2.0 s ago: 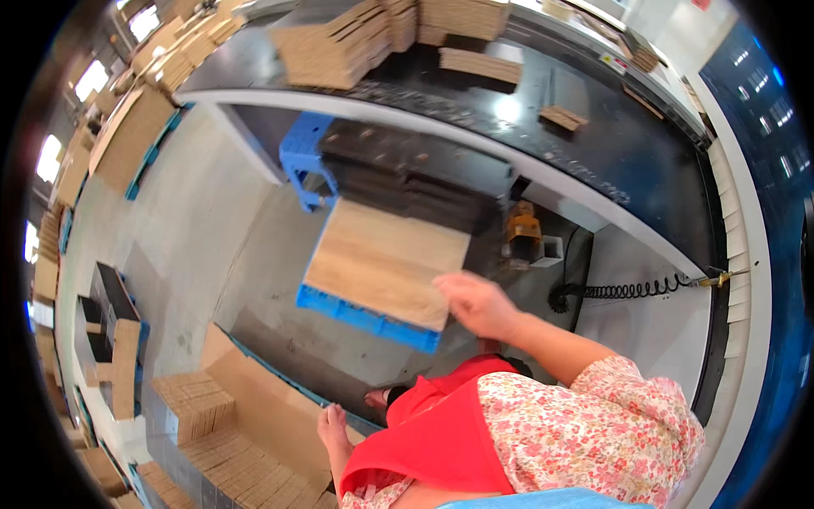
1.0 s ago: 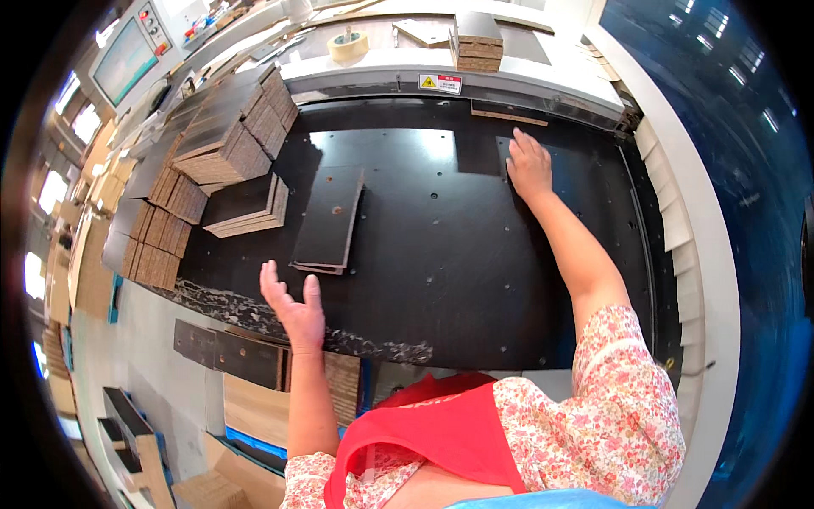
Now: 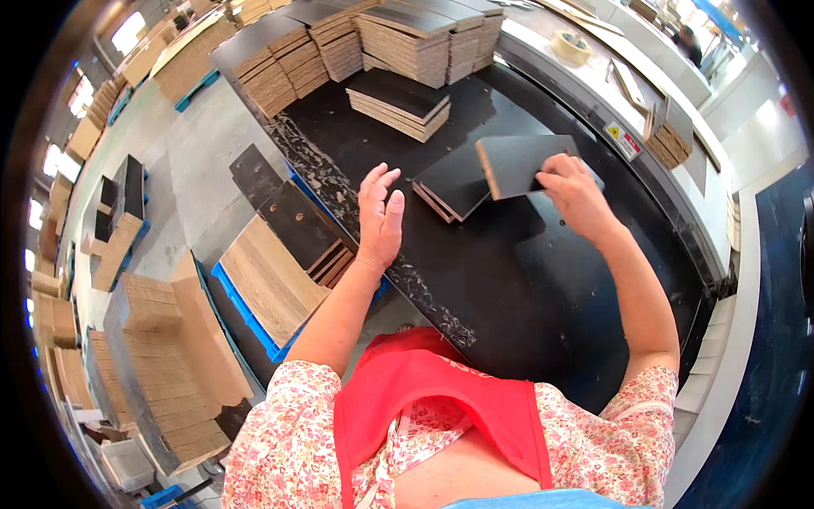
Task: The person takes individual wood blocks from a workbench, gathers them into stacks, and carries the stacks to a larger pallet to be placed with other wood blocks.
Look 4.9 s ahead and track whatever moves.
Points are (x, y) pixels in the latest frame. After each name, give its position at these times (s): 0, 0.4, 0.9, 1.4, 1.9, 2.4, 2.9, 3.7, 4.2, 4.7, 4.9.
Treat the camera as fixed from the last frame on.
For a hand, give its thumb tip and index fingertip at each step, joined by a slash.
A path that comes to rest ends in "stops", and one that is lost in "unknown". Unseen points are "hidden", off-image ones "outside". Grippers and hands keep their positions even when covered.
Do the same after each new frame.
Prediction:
black wood panel with drilled holes: (528, 165) (487, 170) stops
black rectangular wood panel: (398, 93) (398, 93) (397, 77) (622, 255) (644, 339) (667, 371) (635, 356) (599, 328) (687, 276) (698, 287) (697, 287)
left hand: (400, 193)/(397, 172) (403, 199)/(399, 175) (398, 198)/(401, 178) (387, 191)/(391, 174) (381, 183)/(381, 168) (379, 183)/(384, 170) (380, 184)/(385, 171) (379, 188)/(380, 174) (373, 188)/(368, 175) (375, 182)/(365, 170) (378, 174)/(361, 165)
right hand: (553, 191)/(543, 182) (440, 125)/(450, 105) (425, 106)/(436, 99) (598, 295)/(596, 259) (615, 352)/(630, 328) (634, 355)/(648, 347) (650, 367)/(665, 363) (578, 343)/(590, 335) (676, 277)/(678, 284) (682, 272)/(691, 293) (683, 264)/(696, 291)

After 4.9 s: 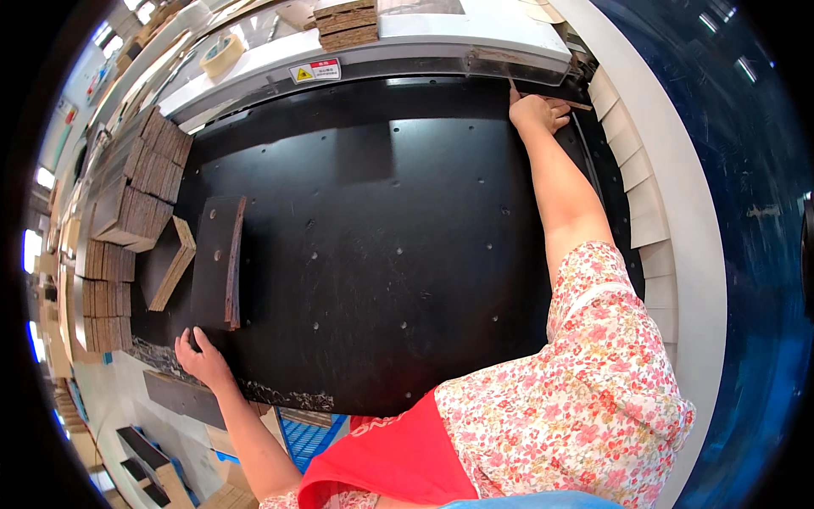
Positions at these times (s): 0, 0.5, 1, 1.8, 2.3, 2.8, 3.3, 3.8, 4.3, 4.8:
stack of black drilled panels: (203, 405) (203, 405) (203, 405) (203, 405) (203, 405) (203, 405) (233, 373) (218, 399) (218, 445) (219, 457)
left hand: (194, 328)/(185, 329) (202, 320)/(190, 321) (207, 317)/(199, 316) (212, 316)/(198, 316) (238, 408)/(229, 400) (247, 425)/(267, 406) unknown
right hand: (512, 88)/(556, 96) (508, 70)/(540, 77) (510, 58)/(538, 59) (517, 69)/(541, 67) (401, 189)/(403, 166) (278, 365)/(282, 352) (268, 320)/(262, 325) (258, 343)/(255, 349) (252, 415)/(258, 420) (238, 409)/(247, 426)

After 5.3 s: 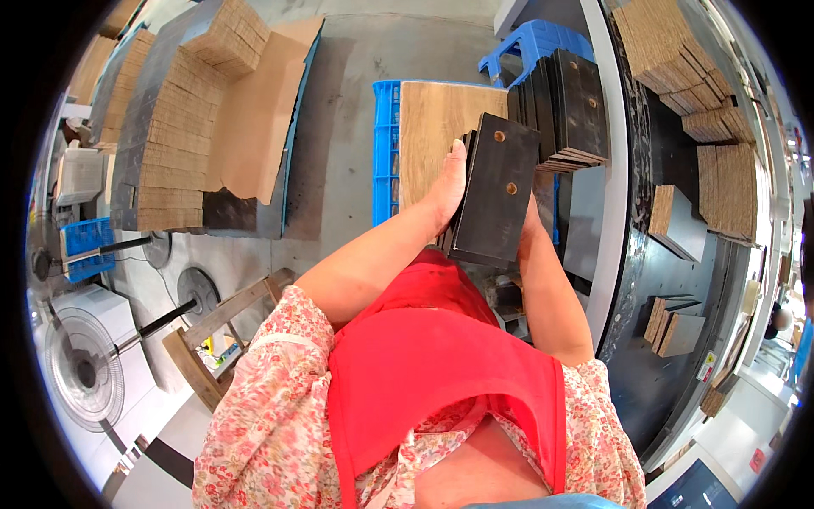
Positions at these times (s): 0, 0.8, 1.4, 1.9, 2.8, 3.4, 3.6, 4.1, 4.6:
stack of black drilled panels: (493, 190) (492, 188) (494, 192) (493, 189) (499, 196) (509, 200) (512, 198) (505, 197) (468, 193)
left hand: (453, 139)/(492, 157) (464, 131)/(507, 151) (443, 179)/(469, 191) (447, 196)/(472, 212) (446, 165)/(452, 164) (458, 159)/(464, 157) (463, 152)/(466, 151) (446, 207)/(461, 201) (409, 180)/(428, 194)
right hand: (515, 159)/(485, 162) (551, 150)/(499, 150) (516, 193)/(485, 188) (490, 212)/(471, 201) unknown

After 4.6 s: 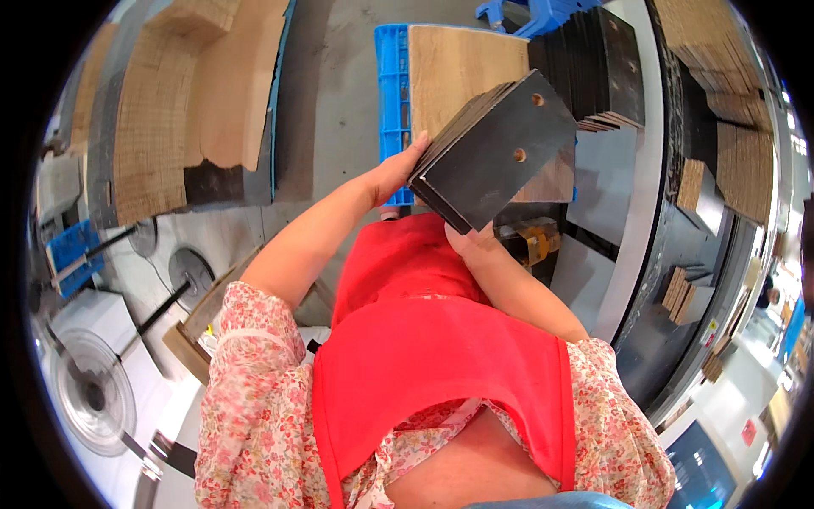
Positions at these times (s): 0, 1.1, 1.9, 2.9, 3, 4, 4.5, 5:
stack of black drilled panels: (496, 150) (484, 142) (479, 150) (467, 145) (467, 145) (467, 145) (440, 139) (440, 152)
left hand: (425, 135)/(442, 148) (311, 160)/(350, 151) (397, 176)/(428, 143) (356, 164)/(383, 147) (321, 156)/(367, 149) (376, 116)/(399, 136) (405, 136)/(416, 155) (452, 96)/(451, 110)
right hand: (471, 182)/(456, 166) (576, 54)/(541, 55) (518, 53)/(475, 70) (533, 120)/(506, 120) (517, 147)/(495, 147) (445, 224)/(442, 223) (417, 200)/(408, 180) (486, 146)/(485, 129)

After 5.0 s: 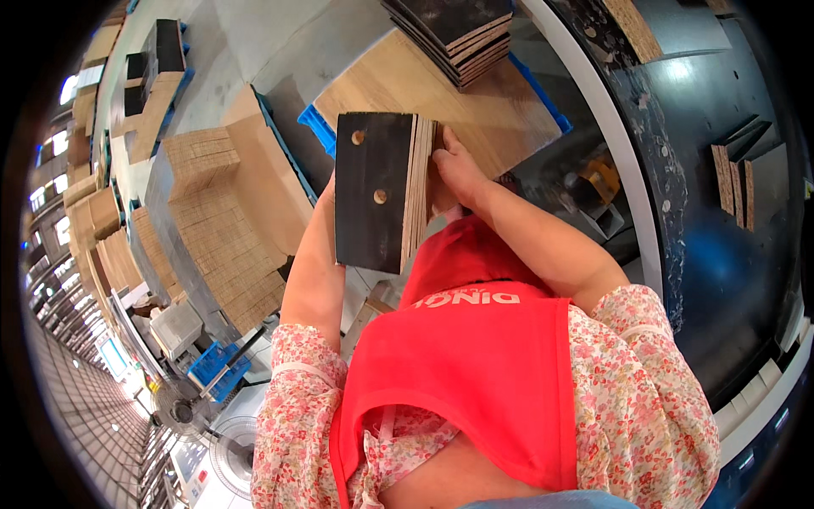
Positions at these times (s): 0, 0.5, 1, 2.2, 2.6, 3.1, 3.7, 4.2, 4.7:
stack of black drilled panels: (382, 192) (379, 201) (381, 201) (376, 202) (372, 202) (378, 184) (388, 171) (462, 127) (467, 128)
left hand: (368, 136)/(391, 138) (372, 124)/(387, 123) (378, 213)/(375, 198) (342, 237)/(368, 215) (260, 248)/(307, 213) (324, 226)/(328, 206) (305, 233)/(348, 199) (365, 221)/(392, 197) (393, 214)/(397, 188)
right hand: (434, 147)/(437, 126) (437, 128)/(409, 132) (426, 100)/(409, 114) (438, 105)/(421, 113) (433, 129)/(427, 121) (420, 97)/(390, 92) (446, 95)/(430, 90) (466, 167)/(452, 169) (443, 207)/(438, 194)

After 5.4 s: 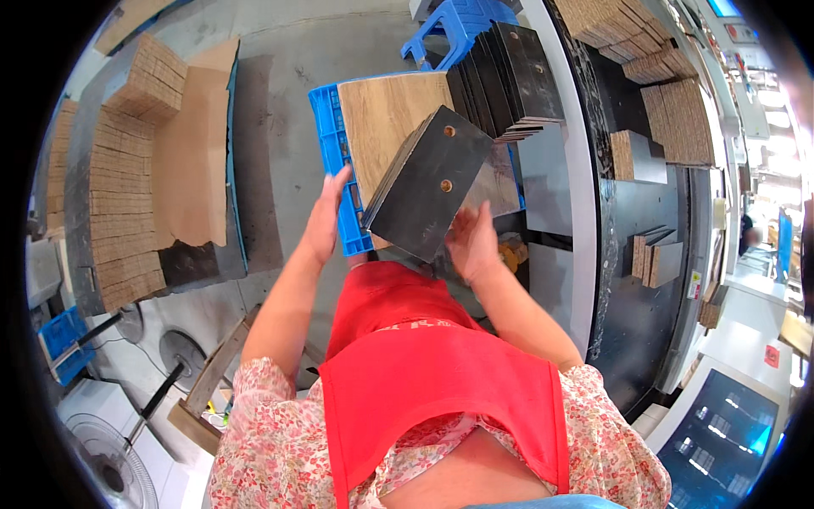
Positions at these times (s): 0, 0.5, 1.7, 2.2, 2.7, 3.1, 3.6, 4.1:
stack of black drilled panels: (430, 183) (396, 177) (325, 110) stops
black rectangular wood panel: (645, 157) (645, 157) (645, 157) (645, 157) (637, 131) (679, 243) (648, 356) (645, 368)
left hand: (332, 174)/(352, 168) (435, 142)/(430, 134) (458, 184)/(452, 116) (623, 212)/(644, 172) (624, 155)/(629, 109) (689, 220)/(671, 248) (655, 331)/(642, 363) (653, 355)/(638, 368)
right hand: (484, 202)/(454, 202) (480, 131)/(424, 130) (604, 303)/(590, 296) (616, 346)/(615, 342) (619, 347)/(620, 343) (622, 344)/(623, 342) (637, 378)/(629, 369) (641, 386)/(633, 374)

